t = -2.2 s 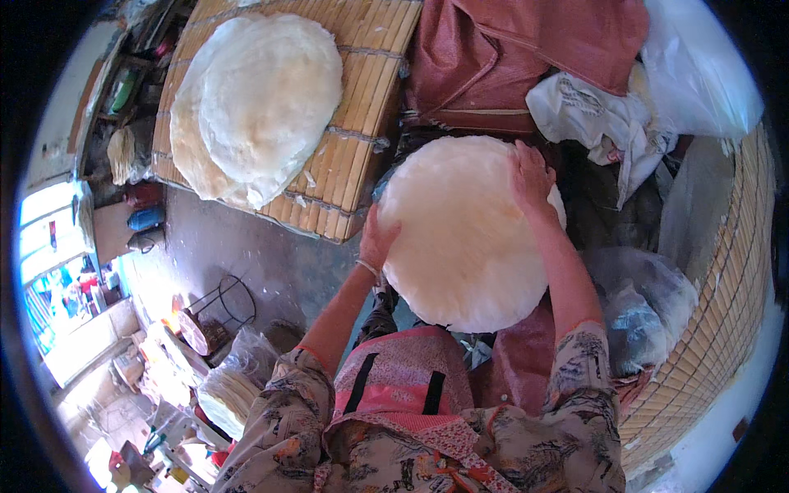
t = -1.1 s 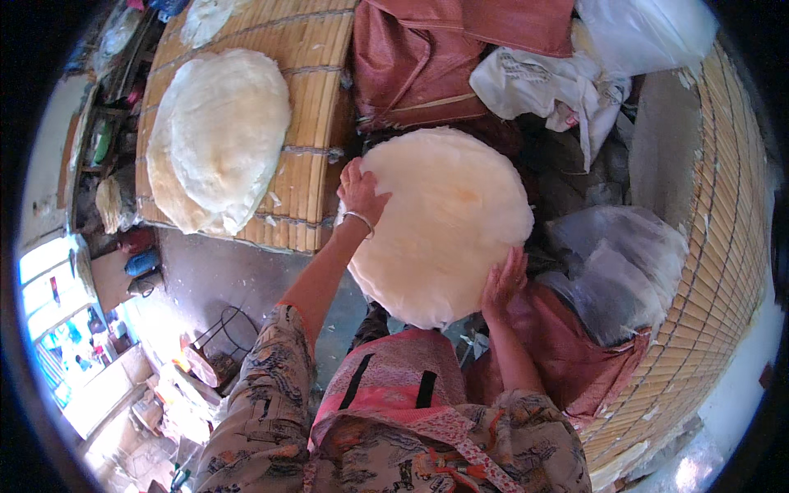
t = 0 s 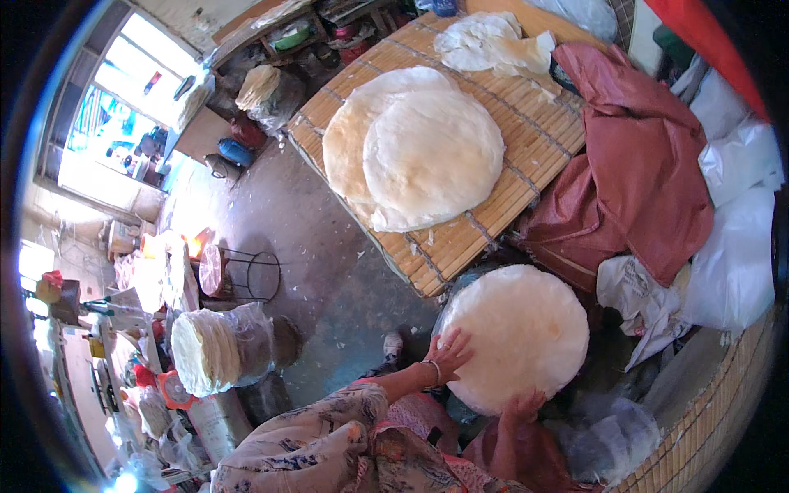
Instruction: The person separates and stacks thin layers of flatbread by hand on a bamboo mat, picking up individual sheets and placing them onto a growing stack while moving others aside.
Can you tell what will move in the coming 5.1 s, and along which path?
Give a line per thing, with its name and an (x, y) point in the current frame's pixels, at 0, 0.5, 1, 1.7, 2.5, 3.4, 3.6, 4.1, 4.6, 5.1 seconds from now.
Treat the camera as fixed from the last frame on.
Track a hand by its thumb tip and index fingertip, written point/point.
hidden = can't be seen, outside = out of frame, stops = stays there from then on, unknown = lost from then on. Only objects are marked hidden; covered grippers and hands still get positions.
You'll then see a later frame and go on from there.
stack of large round flatbreads: (413, 148) (413, 148) (413, 148) (413, 148) (411, 154) (414, 163) (415, 167) (411, 163) (404, 161) (414, 145)
left hand: (455, 378)/(472, 350) (352, 322)/(350, 316) (262, 313)/(263, 311) (273, 240)/(274, 240) (395, 232)/(408, 206) (332, 137)/(333, 145) (331, 140)/(335, 144) (387, 120)/(391, 109) (404, 131)/(410, 116) (387, 88)/(394, 67)
right hand: (515, 397)/(535, 389) (443, 353)/(447, 343) (347, 305)/(345, 303) (449, 244)/(442, 245) (431, 230)/(430, 231) (440, 243)/(433, 243) (444, 237)/(439, 232) (440, 224)/(436, 220) (414, 212)/(418, 218) (435, 210)/(452, 217)

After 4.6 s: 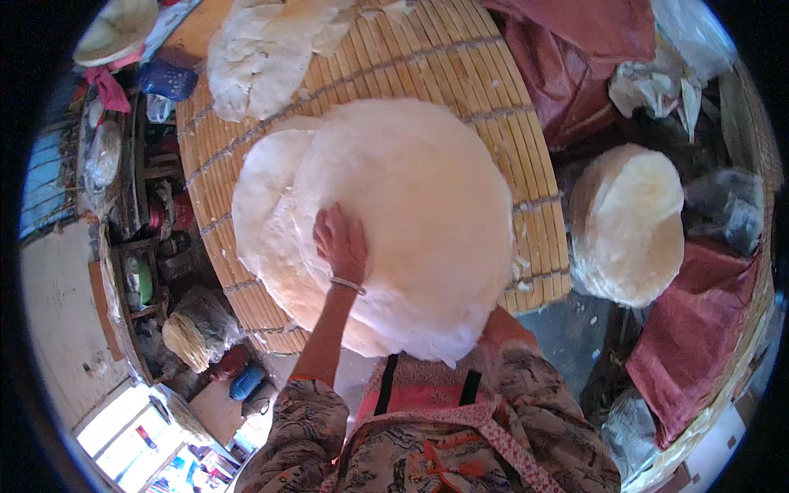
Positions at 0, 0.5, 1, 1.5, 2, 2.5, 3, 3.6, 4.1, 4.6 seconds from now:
stack of large round flatbreads: (376, 232) (389, 231) (308, 237) (362, 242) (416, 208) (592, 221) (758, 316) (762, 326) (747, 315) (749, 326)
left hand: (355, 225)/(335, 206) (322, 254)/(279, 221) (332, 232)/(331, 181) (397, 311)/(402, 300) (383, 283)/(384, 273) (405, 192)/(391, 166) unknown
right hand: (458, 254)/(458, 247) (501, 243)/(509, 223) (361, 202)/(324, 109) (310, 268)/(300, 202) (345, 291)/(348, 203) (683, 384)/(762, 300) unknown

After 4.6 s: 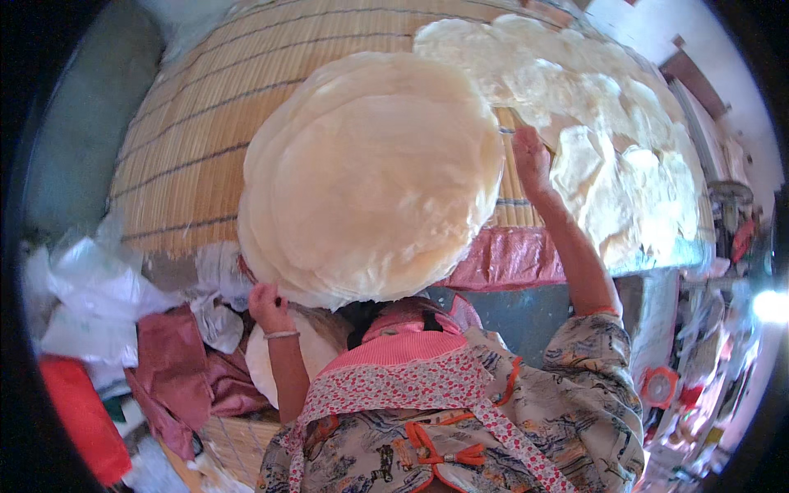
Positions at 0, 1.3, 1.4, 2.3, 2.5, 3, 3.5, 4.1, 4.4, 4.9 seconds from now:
stack of large round flatbreads: (371, 179) (378, 156) (374, 155) (346, 197) stops
bunch of thin flatbread sheets: hidden hidden hidden (360, 182) (360, 182) (362, 185) (356, 179) (348, 137) (354, 178) (284, 73)
left hand: (275, 284)/(267, 281) (381, 106)/(370, 99) (372, 102)/(365, 96) (282, 283)/(277, 278) (294, 280)/(291, 275) (306, 262)/(305, 257) (316, 259)/(312, 254) (305, 247)/(302, 247) (305, 237)/(306, 236) (277, 280)/(280, 280)
right hand: (505, 146)/(505, 140) (388, 143)/(395, 121) (383, 144)/(388, 121) (408, 246)/(395, 217) (365, 287)/(347, 255) (344, 287)/(333, 255) (357, 205)/(360, 204) (354, 187)/(349, 181) (352, 243)/(357, 234) (327, 141)/(301, 134)

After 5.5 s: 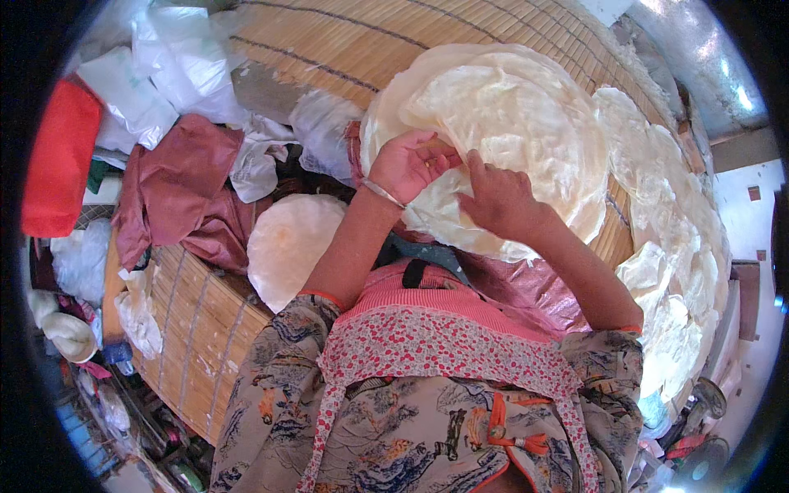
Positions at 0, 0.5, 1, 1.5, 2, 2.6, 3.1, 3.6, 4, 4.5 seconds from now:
bunch of thin flatbread sheets: (499, 142) (617, 67) (622, 64) (530, 118) (529, 112) (524, 114) (622, 59) (681, 63) (532, 117) (601, 76)
left hand: (426, 132)/(442, 136) (380, 146)/(376, 140) (470, 158)/(473, 158) (487, 130)/(495, 130) (507, 123)/(505, 114) (489, 136)/(486, 130) (477, 143)/(471, 134) (474, 157)/(469, 153) (520, 137)/(525, 135) (461, 145)/(460, 147)
right hand: (464, 192)/(480, 166) (657, 24)/(648, 17) (680, 36)/(676, 33) (545, 151)/(542, 140) (536, 154)/(539, 131) (549, 137)/(542, 125) (691, 38)/(687, 32) unknown

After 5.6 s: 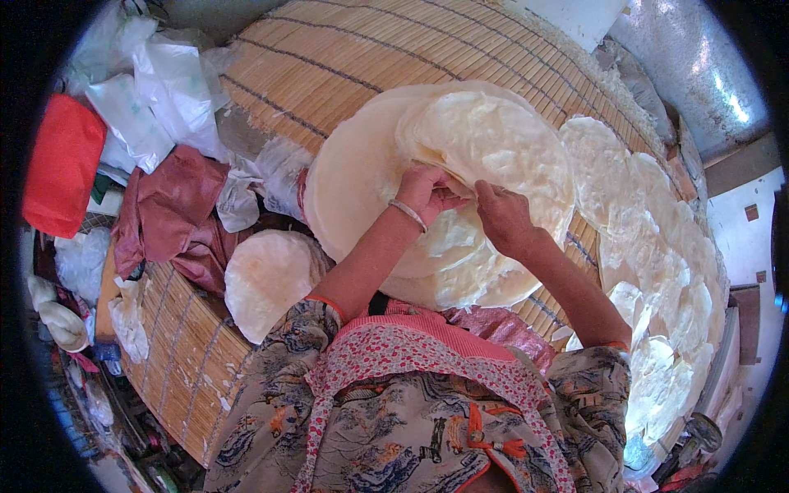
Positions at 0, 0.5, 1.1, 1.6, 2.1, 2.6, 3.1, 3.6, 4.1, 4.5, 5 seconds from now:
bunch of thin flatbread sheets: (487, 154) (475, 150) (458, 135) (454, 133) (453, 123) (488, 101) (368, 23) (267, 84) (286, 97) stops
bunch of thin flatbread sheets: hidden hidden hidden hidden hidden hidden (381, 166) (381, 166) (381, 166) (392, 175) (403, 170)
left hand: (446, 172)/(455, 169) (416, 176)/(421, 176) (426, 173)/(420, 154) (428, 181)/(428, 161) (451, 193)/(453, 174) (428, 89)/(422, 33) (288, 22)/(291, 4) (277, 132)/(281, 125) (305, 218)/(306, 211) (326, 243)/(330, 237) (344, 227)/(348, 213)
right hand: (483, 203)/(483, 195) (442, 188)/(460, 176) (426, 181)/(445, 170) (433, 178)/(448, 169) (431, 161)/(449, 151) (523, 81)/(511, 62) outside (375, 83)/(365, 85) (395, 280)/(381, 231) (415, 273)/(397, 241) (424, 261)/(415, 231)

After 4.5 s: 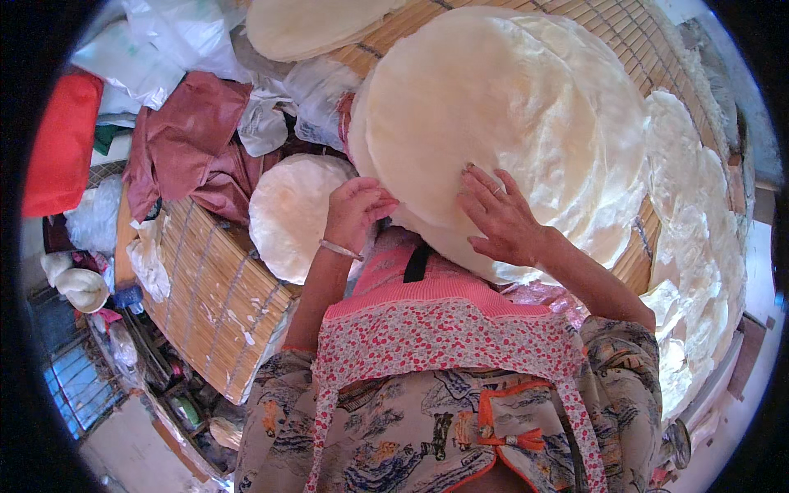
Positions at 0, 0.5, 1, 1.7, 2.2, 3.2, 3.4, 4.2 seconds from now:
bunch of thin flatbread sheets: (475, 121) (492, 119) (502, 108) (502, 106) (515, 114) (537, 119) (520, 126) (534, 161)
left hand: (376, 189)/(380, 181) (404, 178)/(409, 158) (432, 171)/(437, 146) (450, 157)/(450, 146) (467, 169)/(463, 158) (483, 182)/(482, 166) (476, 184)/(485, 166) (404, 205)/(398, 198)
right hand: (481, 238)/(466, 199) (494, 227)/(489, 191) (514, 220)/(516, 184) (545, 158)/(553, 138) (501, 202)/(509, 181) (544, 193)/(540, 180) (516, 213)/(523, 198) (535, 245)/(534, 230)

